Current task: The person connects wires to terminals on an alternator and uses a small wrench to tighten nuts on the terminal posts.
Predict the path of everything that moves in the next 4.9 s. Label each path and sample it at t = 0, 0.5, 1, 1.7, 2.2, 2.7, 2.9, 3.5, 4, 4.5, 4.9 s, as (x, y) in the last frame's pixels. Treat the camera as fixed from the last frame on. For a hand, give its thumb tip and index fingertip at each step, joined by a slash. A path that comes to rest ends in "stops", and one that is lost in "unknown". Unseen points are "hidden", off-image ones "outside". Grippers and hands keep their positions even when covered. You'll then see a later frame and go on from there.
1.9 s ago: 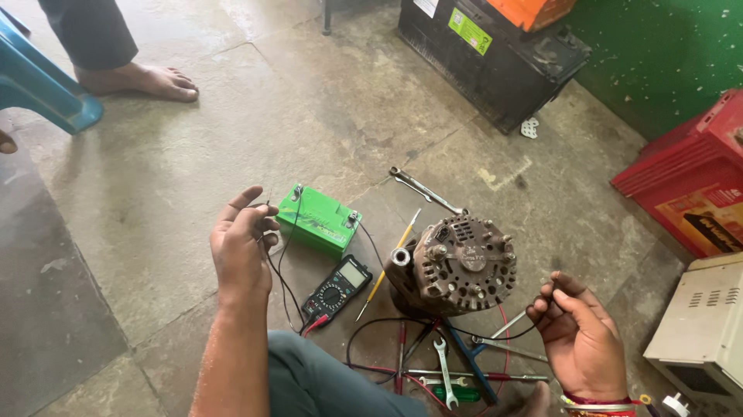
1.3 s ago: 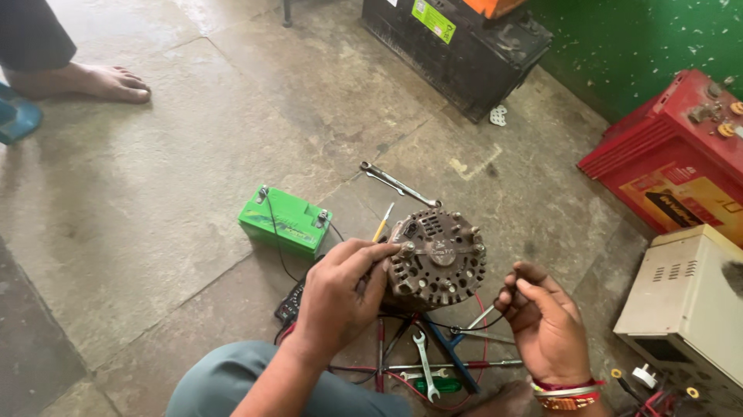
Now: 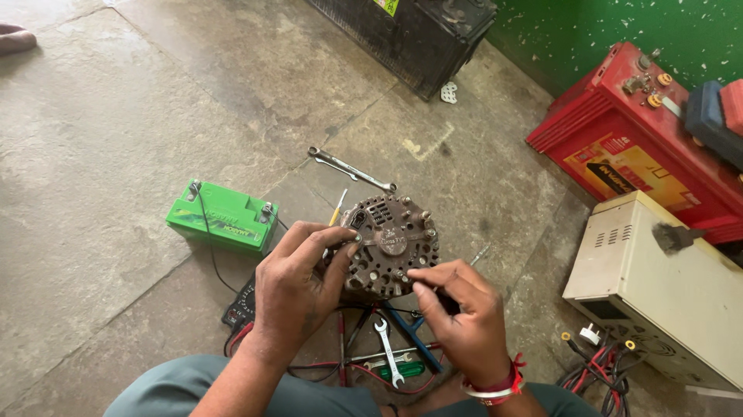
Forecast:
black wire lead: (413, 310) (413, 310) (407, 309) (420, 309) (439, 300) (440, 297) (441, 290) (442, 277) stops
left hand: (352, 246)/(348, 232) (351, 246)/(348, 232) (342, 247)/(344, 233) (337, 247)/(337, 236) (335, 247)/(335, 236) stops
right hand: (420, 286)/(416, 273) (426, 284)/(421, 273) (421, 289)/(416, 280) (437, 271)/(439, 261) (458, 248)/(455, 238) (457, 244)/(454, 233) (462, 234)/(460, 220) (465, 223)/(456, 212) (458, 222)/(451, 213) (465, 225)/(454, 217) (460, 220)/(459, 211)

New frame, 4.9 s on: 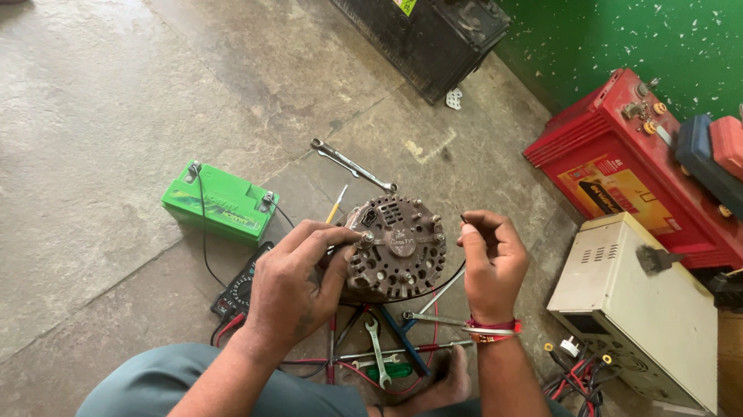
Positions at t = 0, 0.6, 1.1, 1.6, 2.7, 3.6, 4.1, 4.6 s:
black wire lead: (448, 280) (446, 256) (444, 257) (445, 260) (438, 287) (434, 291) stops
right hand: (468, 227)/(467, 218) (446, 208)/(435, 200) (444, 208)/(430, 202) (442, 207)/(428, 202) (454, 230)/(436, 211) (442, 226)/(427, 211) (438, 232)/(444, 220) (438, 235)/(440, 216)

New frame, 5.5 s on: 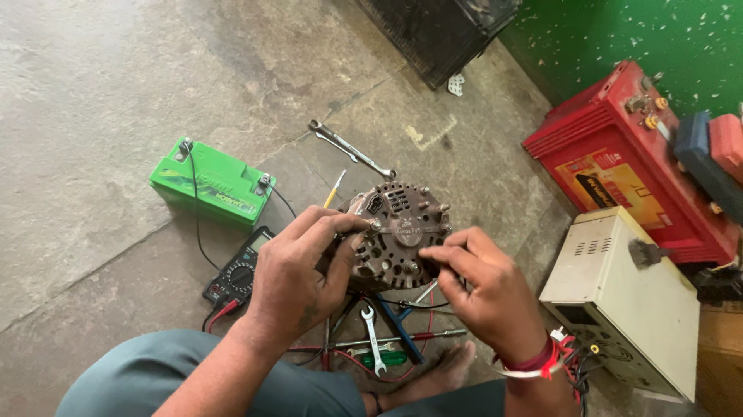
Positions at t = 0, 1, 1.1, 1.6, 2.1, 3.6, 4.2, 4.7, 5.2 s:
black wire lead: (439, 305) (397, 337) (399, 339) (390, 340) (413, 320) (424, 305) (426, 309) (441, 305) (443, 323)
black wire lead: (290, 208) (286, 208) (286, 211) (286, 209) (294, 208) (304, 200) (298, 211) (293, 207) (283, 200)
left hand: (354, 242)/(362, 224) (365, 241)/(360, 223) (368, 243)/(361, 224) (366, 241)/(364, 225) (367, 240)/(363, 223) (362, 233)/(367, 216) (360, 231)/(362, 217) (354, 240)/(357, 225) (344, 223)/(343, 212)
right hand: (444, 272)/(428, 253) (417, 323)/(410, 307) (416, 318)/(411, 305) (399, 312)/(394, 300) (428, 304)/(423, 290) (444, 266)/(445, 257) (445, 269)/(447, 260) (471, 264)/(468, 250) (474, 280)/(468, 269)

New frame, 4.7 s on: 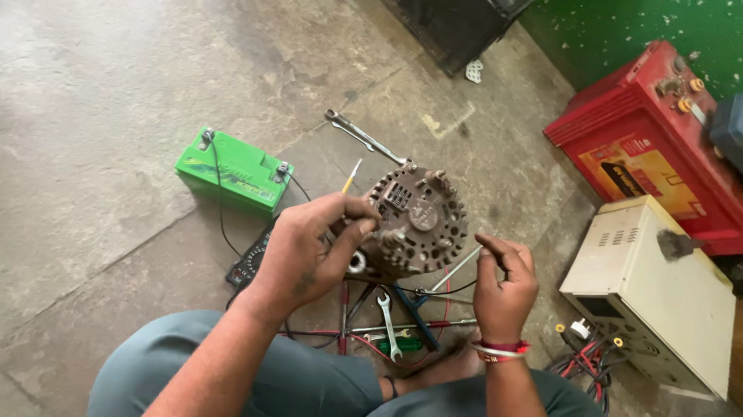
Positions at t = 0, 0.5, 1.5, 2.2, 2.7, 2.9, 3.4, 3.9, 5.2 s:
black wire lead: (455, 291) (457, 308) (443, 313) (449, 310) (456, 315) (458, 311) (454, 300) (478, 301) (481, 304)
black wire lead: (305, 192) (296, 186) (313, 212) (293, 187) (306, 194) (307, 193) (310, 196) (350, 279) (367, 277)
left hand: (366, 224)/(369, 210) (356, 208)/(355, 197) (361, 320)/(382, 295) (338, 224)/(355, 188) (373, 245)/(369, 230) (376, 248)/(384, 234) (384, 251)/(385, 238) (369, 272)/(399, 254) (389, 261)/(395, 246)
right hand: (486, 250)/(483, 236) (489, 265)/(483, 254) (453, 279)/(451, 273) (465, 278)/(463, 274) (483, 284)/(474, 282) (491, 273)/(473, 260) (486, 281)/(477, 263) (480, 294)/(492, 261) (474, 268)/(481, 255)

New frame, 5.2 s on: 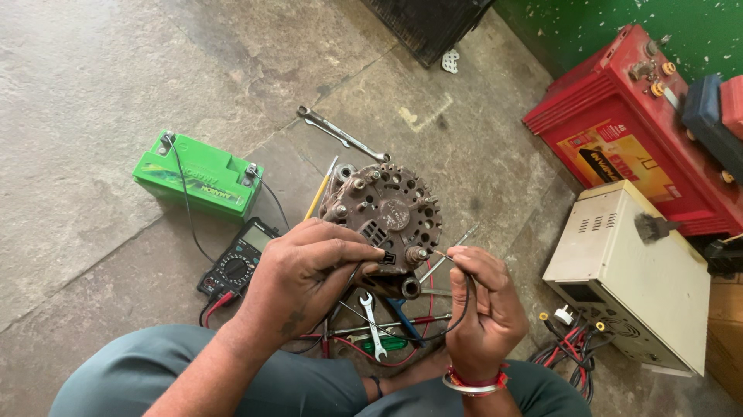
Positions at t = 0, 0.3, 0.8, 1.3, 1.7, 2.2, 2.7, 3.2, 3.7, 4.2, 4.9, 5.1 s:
black wire lead: (464, 307) (464, 307) (466, 308) (467, 306) (471, 308) (466, 309) (459, 303) (467, 308) (464, 307) (467, 304) (451, 309) (446, 307)
right hand: (457, 269)/(463, 257) (452, 269)/(454, 261) (453, 269)/(455, 261) (454, 268)/(457, 258) (459, 268)/(461, 258) (450, 269)/(450, 259) (450, 264)/(450, 252) (456, 269)/(459, 258) (450, 267)/(450, 258) (457, 262)/(456, 252) (436, 267)/(438, 262) (437, 268)/(439, 261)

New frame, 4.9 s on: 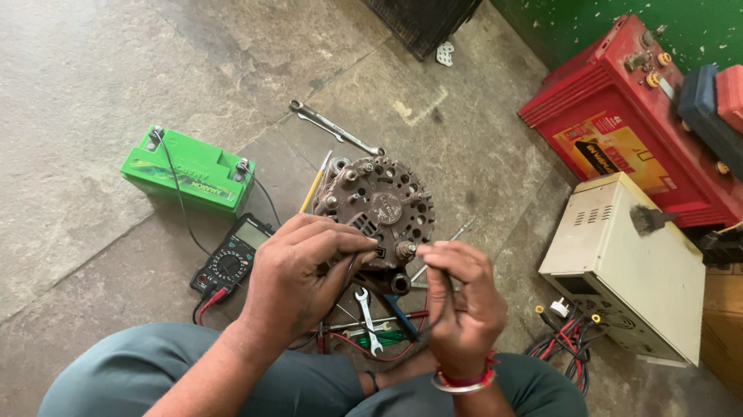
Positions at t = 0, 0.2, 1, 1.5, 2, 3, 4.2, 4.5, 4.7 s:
black wire lead: (446, 303) (441, 301) (448, 301) (441, 313) (397, 302) (366, 316) (254, 223) stops
black wire lead: (347, 275) (348, 273) (350, 272) (348, 272) (368, 288) (424, 302) (434, 301) (427, 306) (426, 306)
left hand: (366, 255)/(368, 244) (367, 253)/(367, 242) (367, 251)/(368, 239) (366, 251)/(366, 239) (380, 293)/(391, 273) (375, 283)/(401, 281) (355, 268)/(357, 250) stops
right hand: (431, 261)/(433, 257) (432, 262)/(434, 256) (433, 258)/(432, 252) (425, 268)/(426, 265) (413, 323)/(399, 305) (405, 325)/(399, 317) (451, 278)/(455, 266) (442, 266)/(446, 255) (440, 263)/(445, 251)

